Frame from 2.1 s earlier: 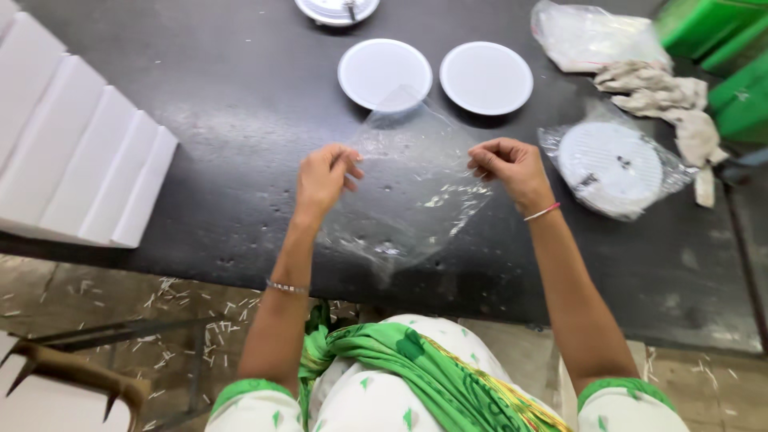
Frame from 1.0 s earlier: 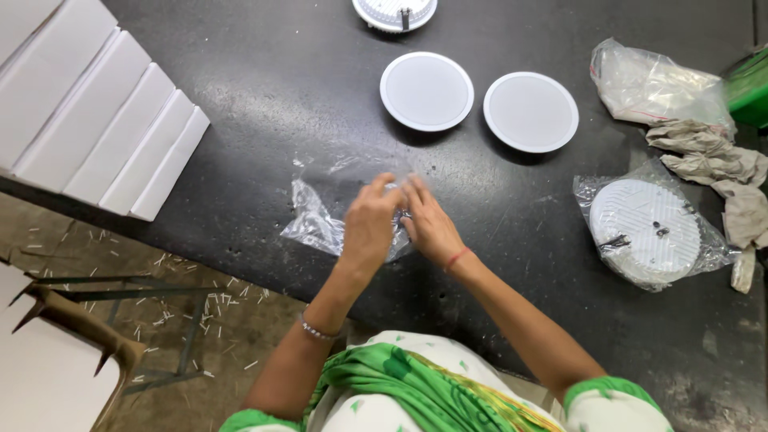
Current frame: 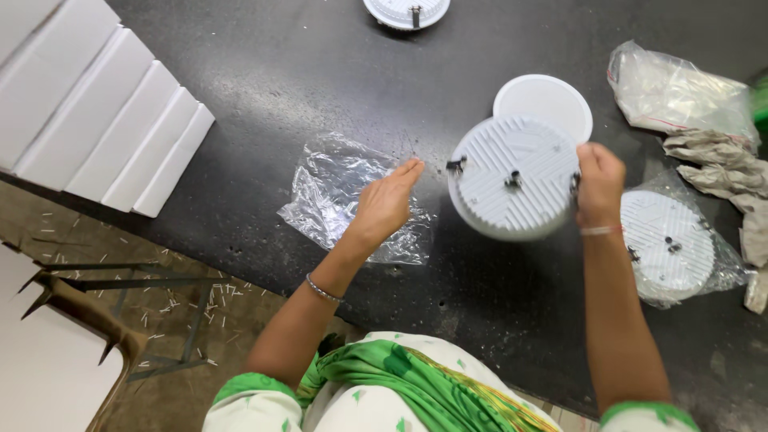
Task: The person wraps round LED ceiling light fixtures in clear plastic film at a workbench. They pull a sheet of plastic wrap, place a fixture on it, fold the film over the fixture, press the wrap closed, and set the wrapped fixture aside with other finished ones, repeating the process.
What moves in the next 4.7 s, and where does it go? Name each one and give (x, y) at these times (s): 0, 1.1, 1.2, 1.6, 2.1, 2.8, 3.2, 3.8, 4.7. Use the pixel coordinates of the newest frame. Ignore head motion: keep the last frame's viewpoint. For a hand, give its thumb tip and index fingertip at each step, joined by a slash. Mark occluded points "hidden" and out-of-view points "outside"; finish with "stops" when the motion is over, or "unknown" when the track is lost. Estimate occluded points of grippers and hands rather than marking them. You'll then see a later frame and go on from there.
round white LED fixture: (514, 176) (419, 238) (413, 231) (407, 229) (435, 255) (436, 317) (449, 325) (439, 324) (618, 379)
clear plastic bag: (348, 202) (395, 232) (413, 241) (421, 238) (452, 234) (438, 296) (454, 303) (441, 312) (610, 370)
left hand: (392, 196)/(420, 161) (477, 282)/(504, 236) (481, 293)/(524, 252) (414, 299)/(436, 246) (404, 224)/(410, 227) (437, 250)/(433, 238) (473, 296)/(457, 259) (425, 282)/(444, 275) (516, 289)/(514, 268)
right hand: (580, 142)/(569, 150) (470, 255)/(460, 249) (463, 249)/(454, 243) (457, 241)/(450, 239) (559, 203)/(543, 199) (455, 270)/(441, 250) (452, 256)/(437, 245) (448, 264)/(442, 256) outside

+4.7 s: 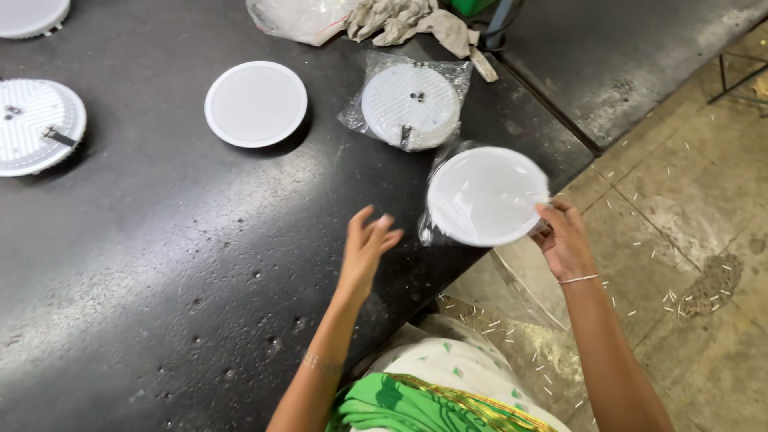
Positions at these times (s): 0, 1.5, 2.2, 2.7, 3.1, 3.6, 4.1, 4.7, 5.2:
round white LED fixture: (487, 196) (481, 113) stops
clear plastic bag: (480, 196) (477, 112) stops
clear plastic bag: hidden hidden hidden (567, 210) (616, 187) (366, 214) (154, 265) (226, 225) (291, 243)
white woven sack: (523, 282) (548, 281) (696, 269) (603, 239) (523, 239) stops
left hand: (382, 222)/(370, 208) (524, 265)/(510, 243) (596, 220)/(599, 206) (566, 223)/(552, 196) (571, 209)/(529, 174) (274, 228)/(294, 228) (179, 282)/(176, 271) (329, 243)/(325, 222) (207, 278)/(195, 280)
right hand: (543, 208)/(548, 202) (563, 329)/(564, 339) (560, 290)/(547, 283) (595, 211)/(595, 207) (701, 186)/(705, 174) (468, 133)/(471, 133) (218, 258)/(213, 246) (242, 216)/(211, 204) (234, 246)/(204, 198)

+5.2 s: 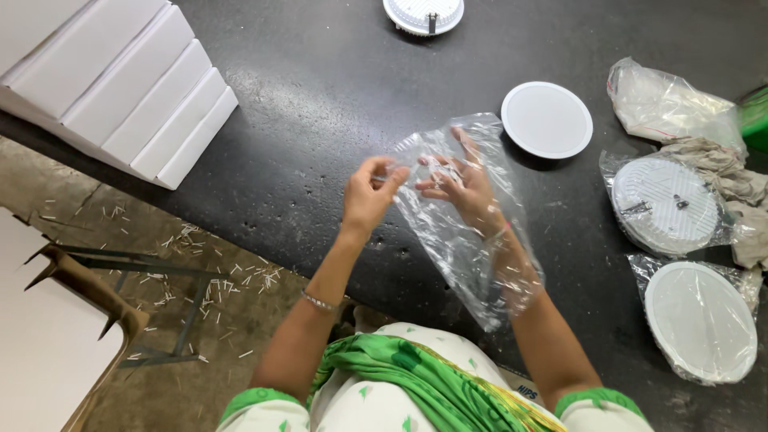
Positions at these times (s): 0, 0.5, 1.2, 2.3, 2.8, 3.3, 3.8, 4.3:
round white LED fixture: (546, 120) (546, 120) (546, 120) (562, 162) (490, 254) (444, 205) (423, 147) (430, 151)
clear plastic bag: (462, 216) (400, 188) (401, 193) (388, 167) (403, 175) (419, 157) (425, 148) (433, 156)
left hand: (405, 172)/(395, 165) (298, 150)/(300, 146) (422, 160)/(412, 124) (443, 219)/(439, 178) (471, 213)/(471, 191) (481, 207)/(477, 188) (448, 223)/(444, 156) (447, 200)/(451, 195)
right hand: (440, 175)/(456, 133) (404, 248)/(427, 191) (431, 253)/(434, 206) (618, 146)/(612, 148) (548, 256)/(535, 256) (484, 230)/(474, 220) (447, 159)/(443, 155) (461, 170)/(454, 162)

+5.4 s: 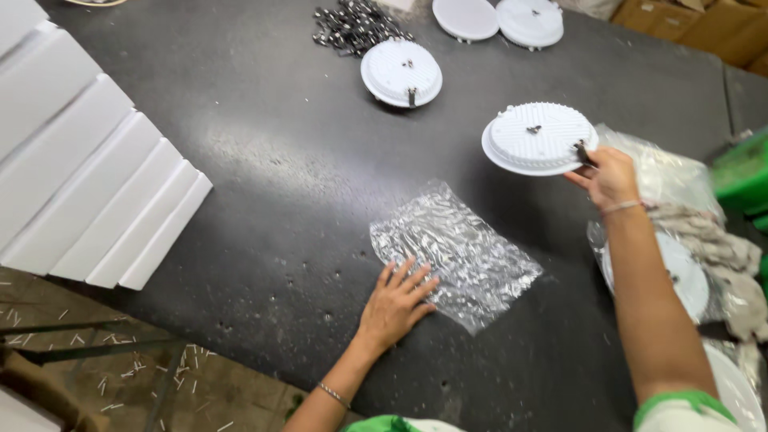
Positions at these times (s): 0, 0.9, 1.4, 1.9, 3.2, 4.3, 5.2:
round white LED fixture: (540, 138) (509, 61) (501, 62) (483, 94) stops
round white LED fixture: (401, 72) (401, 72) (401, 72) (401, 72) (515, 236) (488, 327) (432, 280)
clear plastic bag: (454, 254) (453, 249) (454, 250) (448, 250) (401, 255) (424, 279) (441, 294)
left hand: (433, 306)/(435, 279) (433, 302)/(431, 279) (433, 302)/(432, 281) (431, 303)/(431, 280) (443, 330)/(429, 281) (480, 326)/(482, 300) (457, 342)/(481, 328)
right hand: (588, 145)/(584, 144) (534, 67)/(535, 59) (517, 78)/(521, 61) (443, 89)/(447, 90) (566, 263)/(557, 257) (542, 355)/(530, 343) (477, 306)/(474, 294)

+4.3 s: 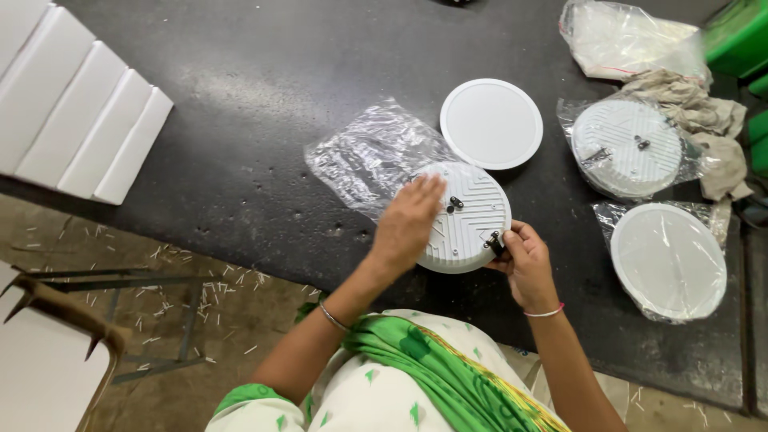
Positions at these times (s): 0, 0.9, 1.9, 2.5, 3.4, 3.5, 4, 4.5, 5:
round white LED fixture: (458, 216) (399, 176) (420, 267) (434, 280) (423, 280) (424, 281) (601, 264) (670, 260) (662, 256)
clear plastic bag: (374, 158) (404, 180) (424, 249) (439, 262) (424, 270) (427, 273) (590, 256) (672, 257) (661, 254)
left hand: (439, 204)/(441, 180) (423, 227)/(441, 207) (414, 227)/(410, 216) (445, 230)/(423, 193) (402, 242)/(427, 232) (407, 241)/(433, 230) (446, 217)/(449, 186) (465, 242)/(472, 225) (484, 272)/(494, 267)
right hand: (507, 232)/(497, 224) (446, 196)/(445, 187) (451, 218)/(432, 217) (439, 228)/(427, 211) (438, 226)/(435, 224) (437, 241)/(439, 232) (705, 297)/(717, 301) (628, 291)/(639, 286) (584, 352)/(594, 354)

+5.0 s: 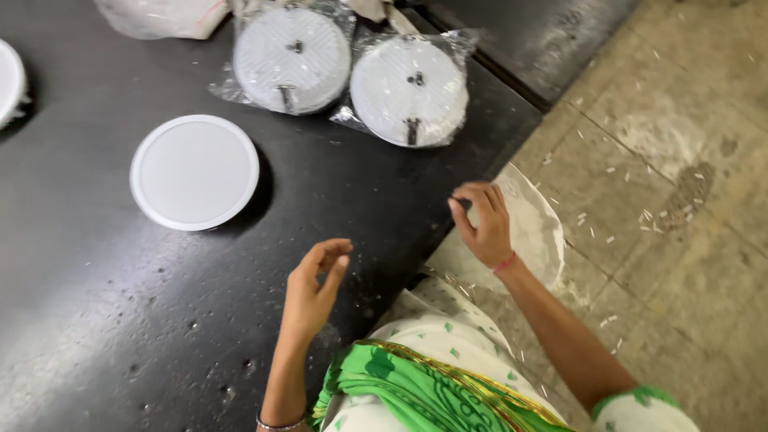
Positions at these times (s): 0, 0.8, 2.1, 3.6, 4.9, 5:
clear plastic bag: hidden hidden (559, 178) (57, 431) (244, 295) (230, 291)
white woven sack: (516, 234) (518, 268) (559, 224) hidden hidden hidden
left hand: (344, 258)/(345, 244) (488, 262)/(483, 236) (512, 245)/(490, 213) outside (168, 353)/(159, 356) (165, 352)/(162, 351)
right hand: (453, 203)/(459, 197) (520, 319)/(520, 322) (597, 185)/(606, 170) (140, 383)/(132, 378) (180, 323)/(142, 293) (211, 339)/(179, 327)

